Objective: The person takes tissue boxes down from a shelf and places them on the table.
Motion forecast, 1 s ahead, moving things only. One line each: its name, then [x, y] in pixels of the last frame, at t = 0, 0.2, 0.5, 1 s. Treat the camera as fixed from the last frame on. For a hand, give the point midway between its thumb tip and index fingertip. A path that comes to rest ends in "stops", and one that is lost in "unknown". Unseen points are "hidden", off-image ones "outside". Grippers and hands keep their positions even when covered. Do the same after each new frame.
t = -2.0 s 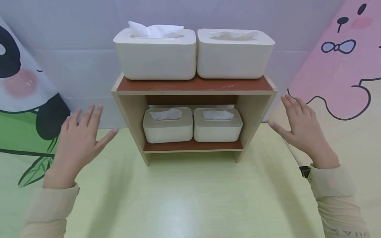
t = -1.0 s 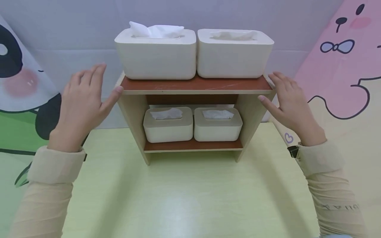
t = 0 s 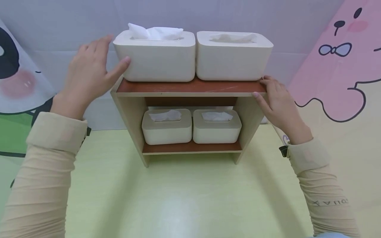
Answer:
left hand: [115, 48] [115, 45] [118, 38] [126, 29]

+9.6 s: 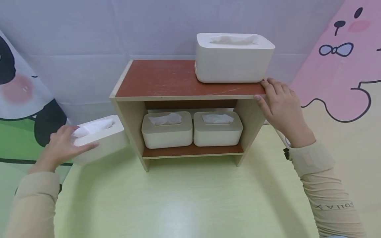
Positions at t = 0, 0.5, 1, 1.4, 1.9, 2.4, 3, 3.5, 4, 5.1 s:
cream tissue box: [99, 139] [107, 148] [113, 156] [116, 159] [116, 160] [114, 160] [111, 155] stops
left hand: [83, 136] [92, 147] [98, 154] [102, 158] [101, 160] [99, 161] [95, 155] [93, 152] [83, 132] [88, 66]

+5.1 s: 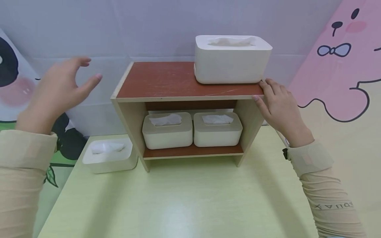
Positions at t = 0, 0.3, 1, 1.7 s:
left hand: [90, 68] [104, 60] [151, 47] [187, 38]

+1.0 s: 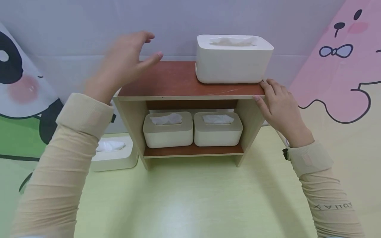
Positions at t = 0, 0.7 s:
left hand: [153, 46] [189, 38]

